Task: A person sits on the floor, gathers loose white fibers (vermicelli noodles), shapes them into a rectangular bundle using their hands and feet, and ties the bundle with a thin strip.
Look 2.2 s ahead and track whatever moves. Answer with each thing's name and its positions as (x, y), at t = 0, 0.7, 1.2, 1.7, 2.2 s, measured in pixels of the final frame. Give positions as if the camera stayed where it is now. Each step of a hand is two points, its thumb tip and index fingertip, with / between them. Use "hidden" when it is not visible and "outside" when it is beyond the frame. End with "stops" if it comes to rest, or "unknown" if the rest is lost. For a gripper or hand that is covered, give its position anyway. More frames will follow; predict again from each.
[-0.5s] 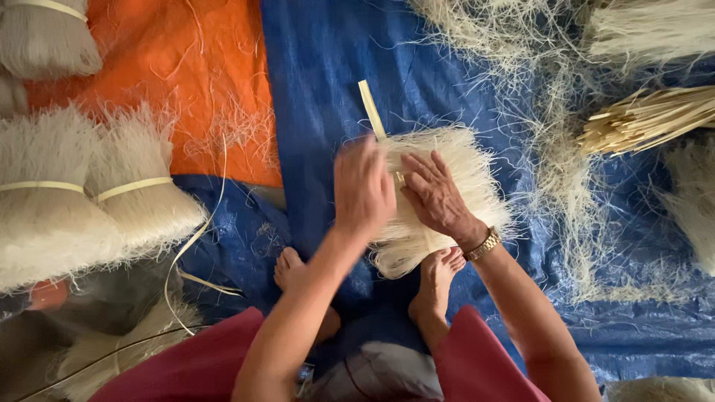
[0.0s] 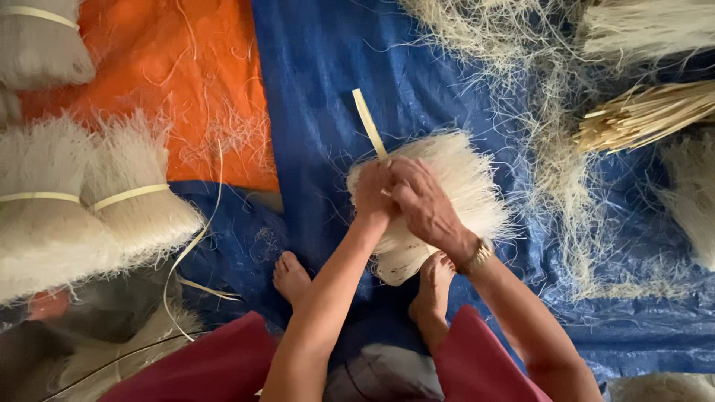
left hand: (403, 185)/(396, 181) (365, 114)/(367, 106) (382, 175)/(385, 177) (380, 125)/(370, 128) (387, 173)/(386, 166)
right hand: (401, 200)/(393, 188) (391, 192)/(391, 184) (393, 195)/(390, 186) (390, 192)/(389, 185) (385, 176)/(385, 174)

